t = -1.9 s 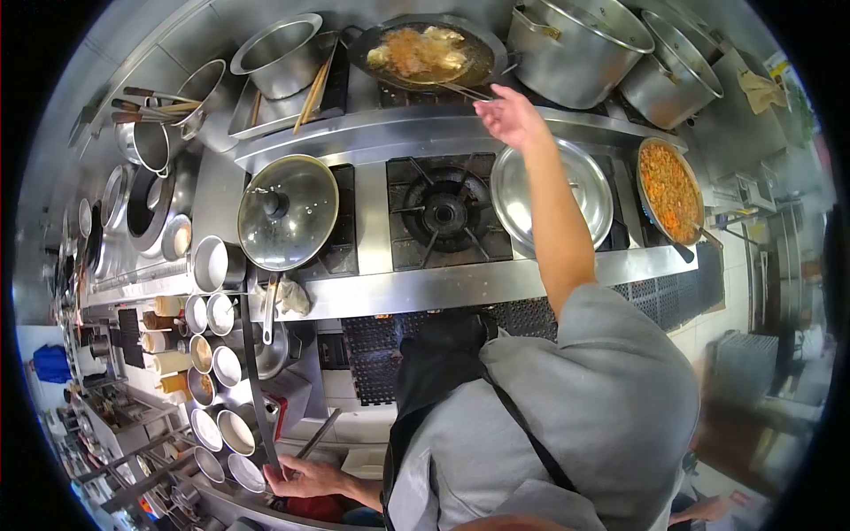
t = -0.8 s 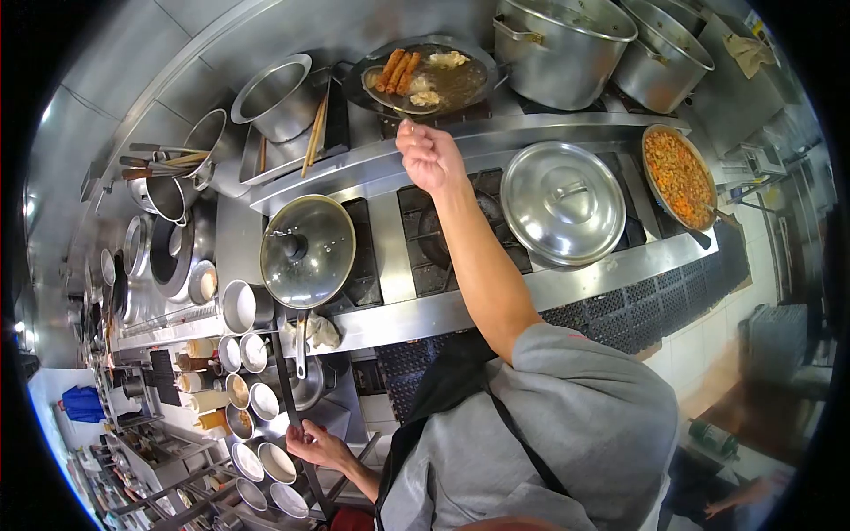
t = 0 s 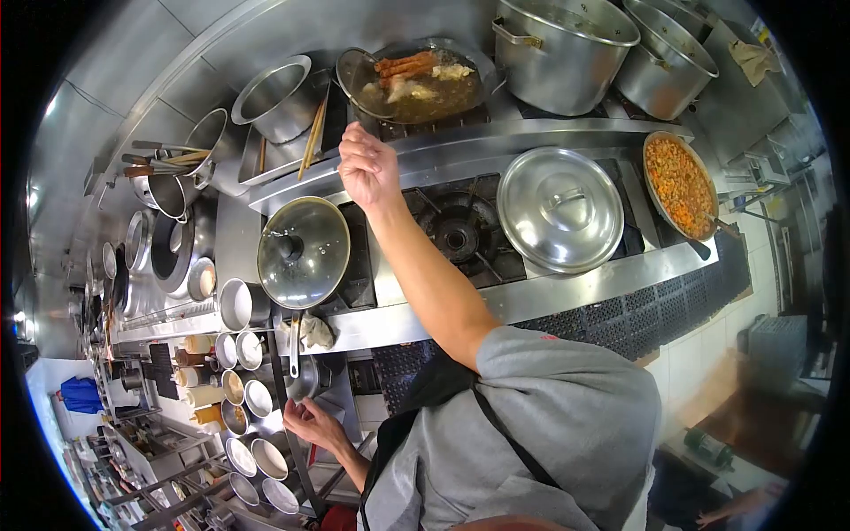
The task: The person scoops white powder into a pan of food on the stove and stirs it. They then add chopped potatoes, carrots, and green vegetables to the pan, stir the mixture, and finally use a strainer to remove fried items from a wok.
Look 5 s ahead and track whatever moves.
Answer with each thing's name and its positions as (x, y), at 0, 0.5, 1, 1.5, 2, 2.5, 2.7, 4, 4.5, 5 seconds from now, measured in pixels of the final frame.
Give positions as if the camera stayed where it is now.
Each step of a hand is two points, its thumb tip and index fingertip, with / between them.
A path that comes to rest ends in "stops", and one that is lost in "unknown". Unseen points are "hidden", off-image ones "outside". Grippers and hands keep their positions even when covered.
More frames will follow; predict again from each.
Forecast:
wire mesh strainer: (365, 85) (345, 56) (423, 48) (363, 94) (387, 78) (399, 86) (405, 83) (415, 80) (398, 87) (387, 96)
bunch of fried spring rolls: (405, 66) (405, 66) (405, 66) (405, 66) (405, 66) (405, 66) (405, 66) (415, 79) (406, 86) (402, 88)
left hand: (303, 396)/(290, 397) (311, 390)/(299, 390) (316, 369)/(307, 366) (257, 349)/(252, 344) (243, 342)/(240, 339) (237, 337)/(235, 335) (239, 332)/(238, 329) unknown
right hand: (362, 123)/(361, 122) (354, 131)/(364, 136) (427, 112)/(431, 112) (351, 171)/(344, 174) (324, 106)/(325, 106) (367, 120)/(360, 122) (382, 121)/(377, 125) (442, 124)/(444, 130) (424, 127)/(424, 133) (411, 123)/(410, 126)

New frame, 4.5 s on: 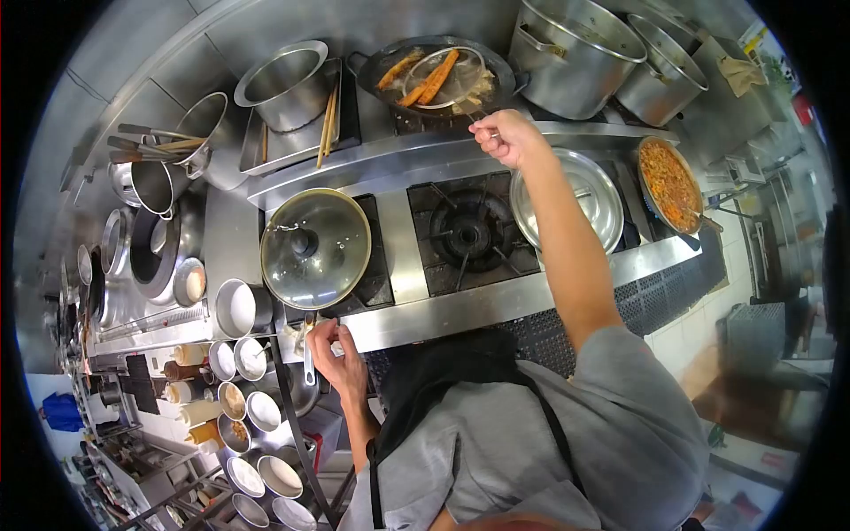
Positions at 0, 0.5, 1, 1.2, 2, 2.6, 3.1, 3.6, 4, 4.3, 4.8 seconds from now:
wire mesh strainer: (445, 78) (443, 84) (429, 81) (438, 84) (420, 81) (432, 68) (424, 70) (421, 56) (441, 64) (418, 68) (316, 36)
bunch of fried spring rolls: (430, 80) (425, 81) (413, 78) (421, 80) (408, 78) (411, 63) (403, 63) (401, 44) (425, 54) (408, 60) (304, 32)
left hand: (340, 324)/(335, 320) (295, 330)/(290, 326) (293, 334)/(288, 329) (290, 335)/(288, 331) (266, 336)/(268, 332) (256, 343)/(258, 339) (270, 336)/(274, 333) (285, 330)/(287, 329) (294, 342)/(296, 339) (286, 358)/(288, 356) (309, 423)/(310, 420)
right hand: (475, 119)/(474, 125) (464, 114)/(464, 117) (453, 109)/(448, 112) (449, 110)/(443, 111) (425, 71)/(411, 73) (452, 87)/(449, 88) (444, 102)/(451, 104) (459, 107)/(461, 115) (457, 118)/(472, 128) (440, 116)/(453, 123) (329, 84)/(348, 82)

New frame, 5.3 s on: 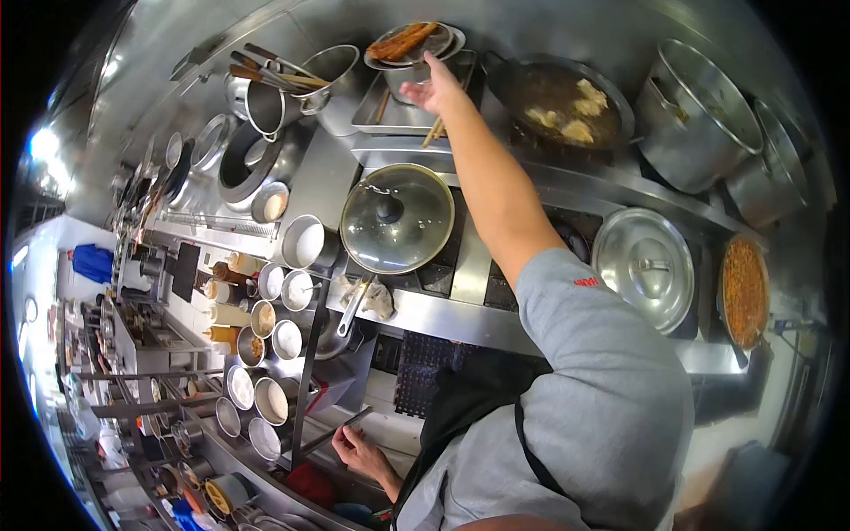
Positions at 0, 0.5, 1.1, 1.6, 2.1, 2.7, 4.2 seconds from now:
wire mesh strainer: (412, 48) (412, 51) (412, 51) (412, 51) (412, 48) (366, 60) outside
bunch of fried spring rolls: (402, 41) (412, 42) (412, 42) (412, 42) (405, 43) (348, 72) outside
left hand: (344, 426)/(346, 423) (381, 425)/(380, 425) (384, 454)/(379, 449) (400, 450)/(393, 447) (431, 456)/(429, 457) (472, 493)/(470, 492) outside/(564, 528)
right hand: (424, 50)/(416, 78) (513, 386)/(513, 392) (548, 351)/(551, 352) (491, 400)/(496, 392) (405, 63)/(404, 64) (448, 113)/(442, 118) outside

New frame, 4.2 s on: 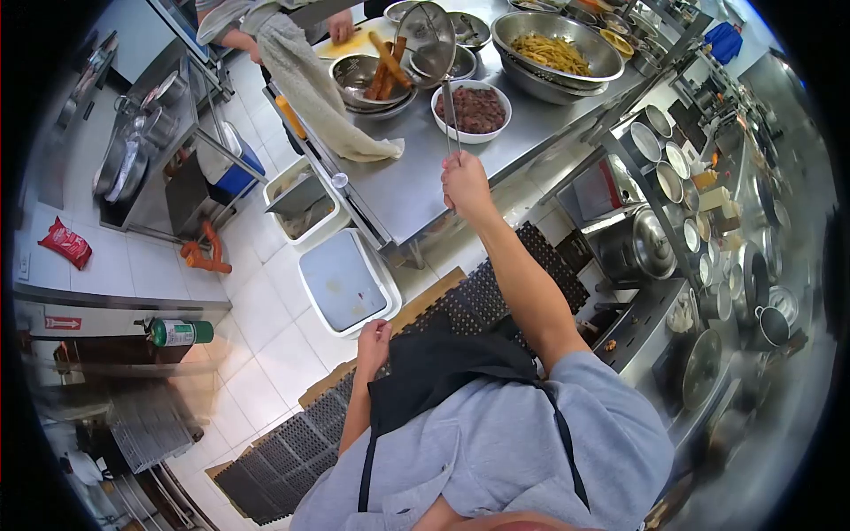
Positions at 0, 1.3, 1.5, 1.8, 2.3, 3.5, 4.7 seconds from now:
wire mesh strainer: (428, 46) (769, 387) (751, 425) (737, 443) (737, 443) (737, 443) hidden
left hand: (388, 322)/(385, 320) (542, 291)/(533, 289) (550, 286)/(541, 283) (557, 289)/(550, 283) (553, 317)/(548, 307) outside outside
right hand: (450, 157)/(443, 164) (736, 428)/(730, 428) (751, 428)/(746, 432) (742, 442)/(741, 426) (513, 475)/(517, 475) outside outside

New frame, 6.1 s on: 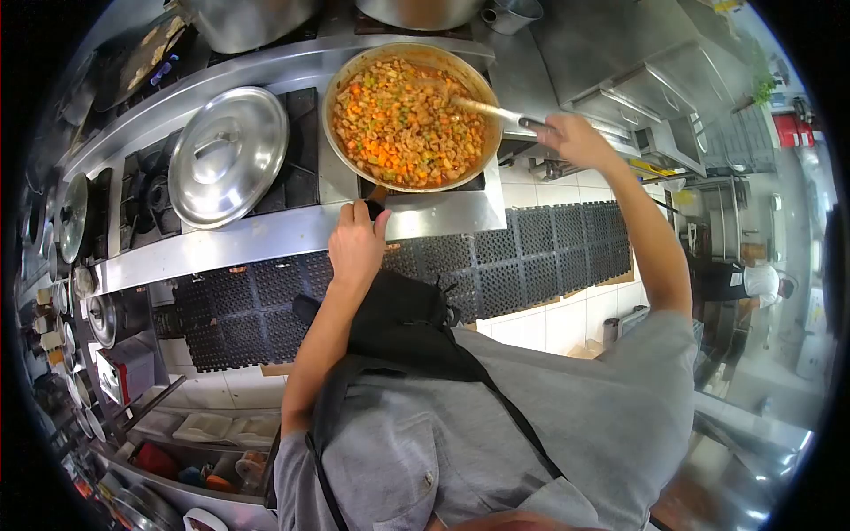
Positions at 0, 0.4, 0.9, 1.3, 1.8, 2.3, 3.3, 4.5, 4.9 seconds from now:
long metal spoon with black handle: (489, 110) (480, 66) (492, 161) (465, 151) (477, 50) (462, 108) (444, 168) (459, 134) (469, 136)
right hand: (537, 135)/(547, 134) (533, 88)/(540, 83) (520, 178)/(531, 182) (506, 168)/(512, 179) (539, 67)/(548, 60) (490, 116)/(493, 113) (511, 205)/(518, 201) (476, 156)/(489, 160) (495, 156)/(504, 156)

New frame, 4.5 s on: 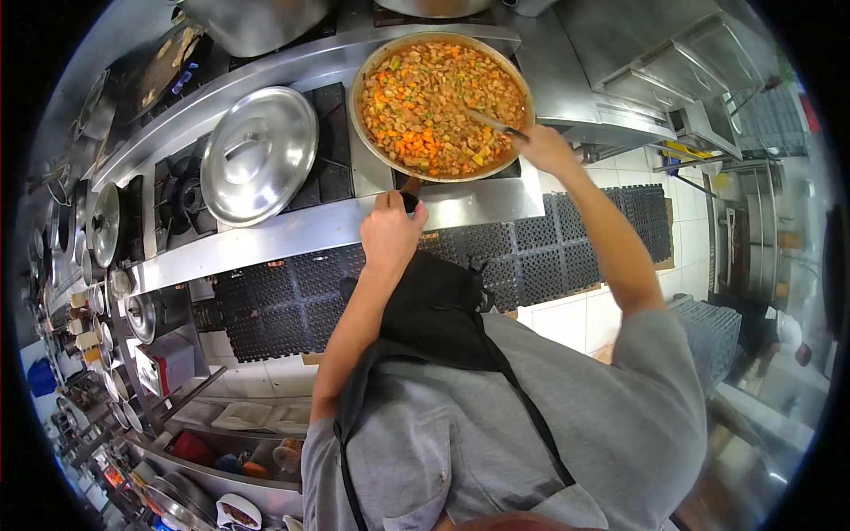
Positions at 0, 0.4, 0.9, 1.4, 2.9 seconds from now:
long metal spoon with black handle: (489, 122) (499, 125) (522, 75) (505, 115) (512, 129)
frying pan of meat and vegetable stew: (442, 106) (442, 106) (444, 106) (446, 106) (419, 111)
right hand: (509, 143)/(523, 147) (528, 143)/(537, 143) (585, 99)/(593, 92) (533, 136)/(543, 142) (544, 179)/(560, 183)

